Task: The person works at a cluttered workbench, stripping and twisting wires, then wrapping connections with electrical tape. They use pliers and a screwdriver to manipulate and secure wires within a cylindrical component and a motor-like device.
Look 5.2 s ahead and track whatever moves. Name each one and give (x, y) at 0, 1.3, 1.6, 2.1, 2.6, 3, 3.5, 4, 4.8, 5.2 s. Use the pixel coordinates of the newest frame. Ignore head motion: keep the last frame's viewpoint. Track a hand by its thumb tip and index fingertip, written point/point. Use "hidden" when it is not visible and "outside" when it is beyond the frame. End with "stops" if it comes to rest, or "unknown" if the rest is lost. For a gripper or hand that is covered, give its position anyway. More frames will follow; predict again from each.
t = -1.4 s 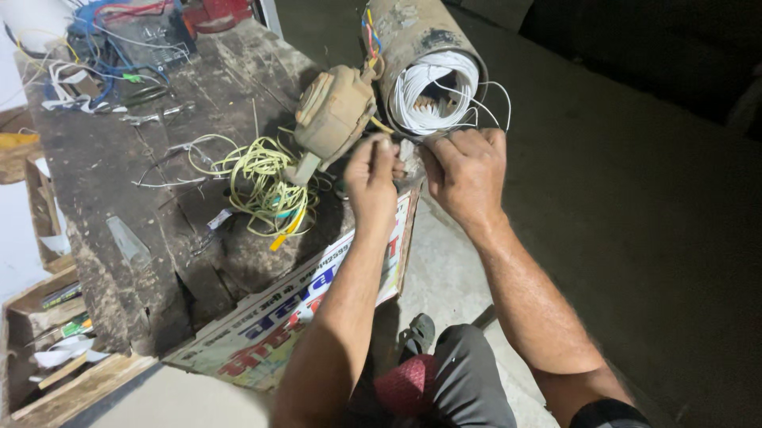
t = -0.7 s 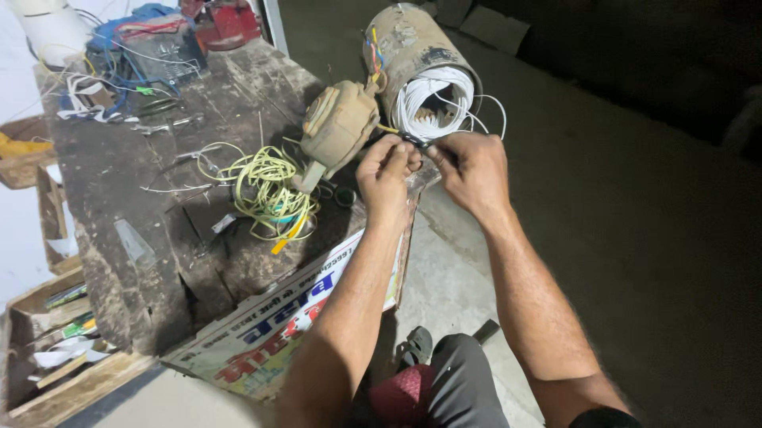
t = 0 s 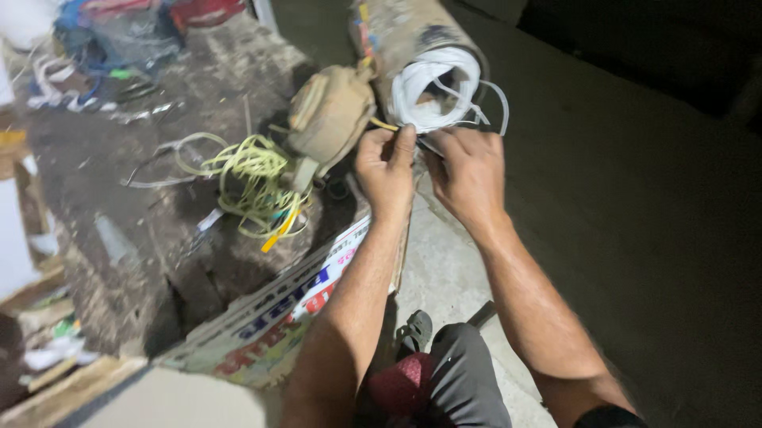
tangled yellow-green wire bundle: (255, 178) (255, 178) (255, 178) (255, 178) (255, 178) (255, 178) (252, 193) (250, 216) (249, 218) (257, 214)
black electrical tape roll: (337, 189) (337, 189) (337, 189) (326, 188) (181, 245) (149, 251) stops
green-handled tool with looped metal shaft: hidden (310, 197) (310, 197) (310, 197) (310, 197) (326, 199) (392, 231) (317, 258) (268, 266) (271, 263)
black tape-wrapped cable: (424, 143) (419, 172) stops
left hand: (409, 134)/(402, 142) (177, 190)/(176, 194) (337, 219)/(330, 208) (343, 196)/(330, 171) (210, 244)/(183, 218) (270, 227)/(238, 198) (259, 241)/(258, 228) (276, 283)/(251, 265) (193, 243)/(190, 229) (231, 222)/(223, 216)
right hand: (430, 158)/(430, 142) (447, 368)/(443, 358) (450, 370)/(449, 362) (434, 382)/(432, 375) (351, 225)/(353, 212) (336, 194)/(339, 184) (406, 206)/(409, 200) (343, 268)/(349, 252) (292, 264)/(288, 250) (289, 265)/(287, 251)

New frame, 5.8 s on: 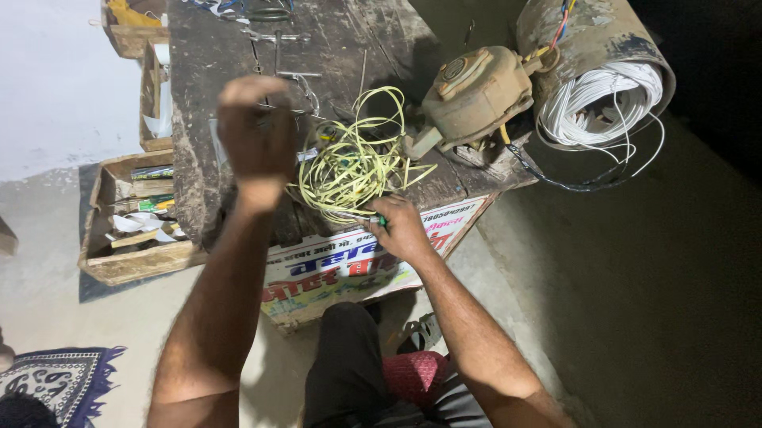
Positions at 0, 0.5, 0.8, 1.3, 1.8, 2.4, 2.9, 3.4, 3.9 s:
tangled yellow-green wire bundle: (351, 169) (351, 169) (358, 162) (344, 152) (361, 168) (371, 48) (347, 121) (366, 128) (372, 130)
green-handled tool with looped metal shaft: (367, 218) (366, 218) (368, 216) (388, 192) (418, 185) (367, 74) (416, 138) (483, 225) (588, 229)
left hand: (287, 106)/(285, 93) (246, 105)/(245, 100) (320, 157)/(321, 141) (294, 105)/(301, 104) (288, 105)/(305, 89) outside (258, 148)/(255, 147) (450, 242)/(451, 234) (445, 252)/(450, 241)
right hand: (365, 224)/(370, 211) (366, 224)/(368, 210) (365, 224)/(369, 213) (368, 192)/(370, 183) (402, 196)/(410, 184) (352, 92)/(353, 82) (386, 182)/(372, 171) (467, 233)/(463, 216) (554, 248)/(544, 254)

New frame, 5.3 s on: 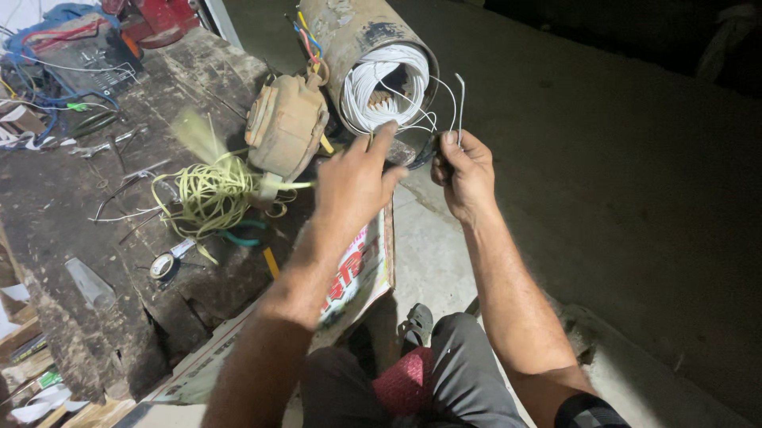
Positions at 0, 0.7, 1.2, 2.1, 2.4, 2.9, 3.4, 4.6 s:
green-handled tool with looped metal shaft: (460, 125) (452, 144) (434, 143) (429, 135) stops
black tape-wrapped cable: (420, 160) (406, 172) (393, 161) (387, 139) (383, 146) (380, 133) (373, 148) (387, 148)
left hand: (407, 179)/(390, 120) (375, 190)/(375, 168) (367, 180)/(356, 162) (359, 125)/(351, 113) (348, 158)/(341, 120) (363, 118)/(346, 110) (331, 168)/(327, 137) (338, 144)/(365, 115)
right hand: (448, 134)/(440, 144) (444, 152)/(429, 150) (426, 141)/(416, 147) (413, 137)/(407, 139) (412, 135)/(406, 138) (408, 137)/(406, 146) (407, 135)/(406, 141) (418, 148)/(414, 141)

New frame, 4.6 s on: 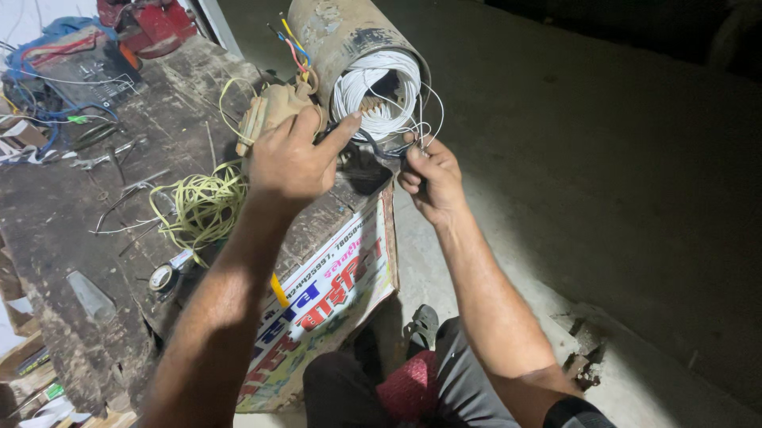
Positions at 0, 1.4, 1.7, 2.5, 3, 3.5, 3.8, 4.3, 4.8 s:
tangled yellow-green wire bundle: (205, 208) (195, 196) stops
green-handled tool with looped metal shaft: (421, 133) (413, 152) (400, 166) (405, 151) (395, 150) (386, 150) (387, 149) (384, 154) (394, 156)
black tape-wrapped cable: (379, 150) (381, 161) (375, 165) (376, 159) (372, 141) (364, 136) (361, 138) (370, 142) (377, 141)
left hand: (329, 147)/(355, 118) (346, 134)/(363, 124) (337, 143)/(368, 117) (339, 140)/(360, 126) (346, 138)/(371, 113) (347, 134)/(373, 106) (362, 152)/(369, 113) (353, 134)/(369, 111) (363, 150)/(366, 120)
right hand: (412, 148)/(407, 141) (383, 180)/(405, 126) (392, 173)/(404, 144) (383, 170)/(395, 129) (380, 157)/(385, 130) (375, 151)/(379, 134) (380, 154)/(377, 131) (385, 160)/(378, 133) (384, 160)/(384, 129)

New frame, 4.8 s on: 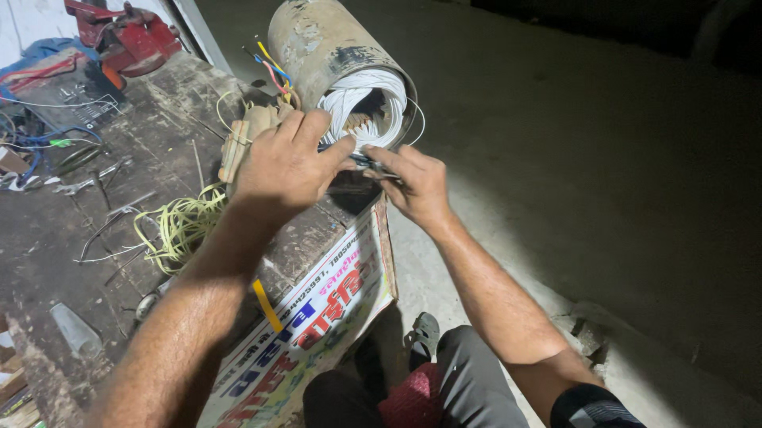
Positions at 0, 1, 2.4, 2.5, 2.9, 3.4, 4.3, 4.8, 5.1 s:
green-handled tool with looped metal shaft: (381, 174) (400, 177) (379, 165) (381, 163) (390, 172) (411, 154) (384, 135) stops
left hand: (349, 171)/(350, 141) (348, 172)/(345, 152) (346, 174)/(341, 157) (346, 175)/(342, 157) (345, 181)/(350, 154) (344, 179)/(347, 156) (352, 173)/(345, 126) (340, 143)/(338, 104) (347, 122)/(339, 103)
right hand: (372, 178)/(370, 148) (388, 178)/(391, 142) (377, 171)/(368, 147) (378, 173)/(369, 151) (382, 173)/(383, 161) (380, 169)/(384, 159) (377, 164)/(371, 144) stops

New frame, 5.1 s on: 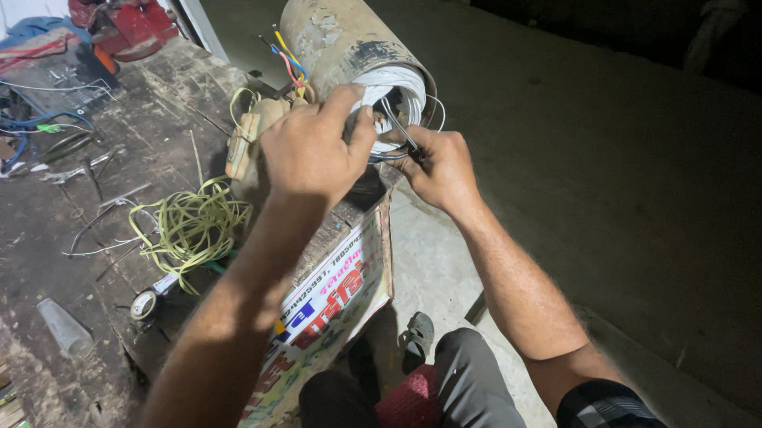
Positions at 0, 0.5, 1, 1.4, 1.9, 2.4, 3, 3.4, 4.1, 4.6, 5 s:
green-handled tool with looped metal shaft: (400, 128) (402, 129) (404, 129) (403, 126) (504, 142) (464, 138) (467, 149) (461, 156) (462, 141) (462, 131) (467, 135)
left hand: (366, 114)/(359, 94) (349, 121)/(352, 94) (354, 138)/(356, 97) (378, 171)/(378, 132) (378, 166)/(373, 149) stops
right hand: (390, 161)/(385, 137) (392, 163)/(385, 138) (391, 160)/(387, 135) (393, 160)/(390, 136) (442, 156)/(453, 151) (414, 153)/(420, 142) (420, 143)/(422, 143) (410, 149)/(419, 136) (415, 149)/(419, 142) (417, 145)/(416, 136) (416, 140)/(420, 137)

